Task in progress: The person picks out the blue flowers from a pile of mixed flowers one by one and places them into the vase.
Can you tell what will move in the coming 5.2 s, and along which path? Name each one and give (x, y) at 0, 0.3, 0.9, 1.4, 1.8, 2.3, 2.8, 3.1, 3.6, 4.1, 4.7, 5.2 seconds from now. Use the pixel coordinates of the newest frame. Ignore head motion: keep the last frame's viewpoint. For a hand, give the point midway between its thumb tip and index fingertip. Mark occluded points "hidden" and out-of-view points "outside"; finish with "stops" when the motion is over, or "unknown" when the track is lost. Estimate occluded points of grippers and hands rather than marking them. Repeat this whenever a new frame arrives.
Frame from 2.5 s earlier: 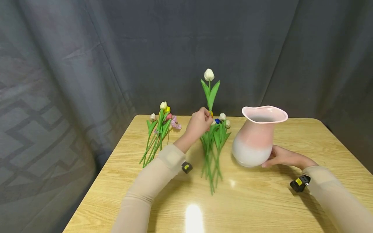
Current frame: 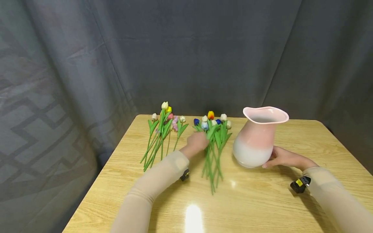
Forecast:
light blue tulip: (208, 144) (208, 144) (189, 101) (178, 101) (177, 126) (177, 132) stops
orange and yellow tulip: (210, 134) (210, 134) (210, 134) (210, 134) (210, 134) (210, 134) (210, 134) (210, 134) (210, 134) (210, 135) (199, 109) (174, 109)
left hand: (208, 140) (209, 145) (192, 101) (180, 100) (176, 120) (174, 126) (182, 117) (204, 117) (212, 130) (212, 144) (200, 112) (173, 110)

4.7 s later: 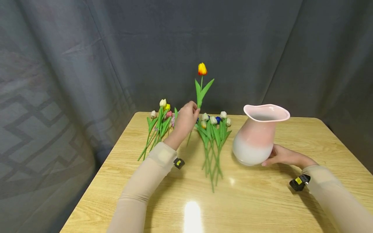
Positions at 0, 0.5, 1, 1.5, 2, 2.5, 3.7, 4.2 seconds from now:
orange and yellow tulip: (199, 107) (173, 107) (169, 120) (169, 125) stops
white tulip: (221, 135) (221, 135) (221, 135) (221, 135) (221, 135) (221, 135) (221, 137) (225, 118)
left hand: (200, 110) (173, 107) (167, 122) (167, 130) (167, 130) (193, 116) (224, 147) (229, 122)

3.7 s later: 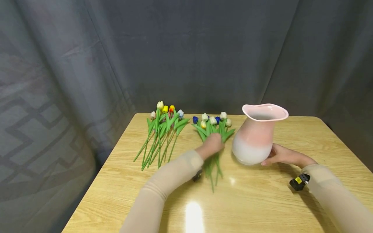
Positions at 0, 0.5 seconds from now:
white tulip: (221, 137) (224, 118)
left hand: (224, 147) (228, 122)

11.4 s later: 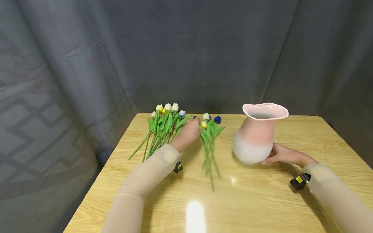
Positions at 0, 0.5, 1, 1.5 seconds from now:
white tulip: (209, 136) (209, 136) (208, 136) (193, 115)
left hand: (202, 127) (211, 142) (212, 142) (196, 116)

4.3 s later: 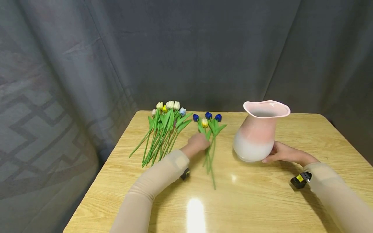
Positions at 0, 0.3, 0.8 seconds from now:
white and yellow tulip: (207, 144) (207, 142) (183, 101)
left hand: (209, 146) (207, 144) (184, 103)

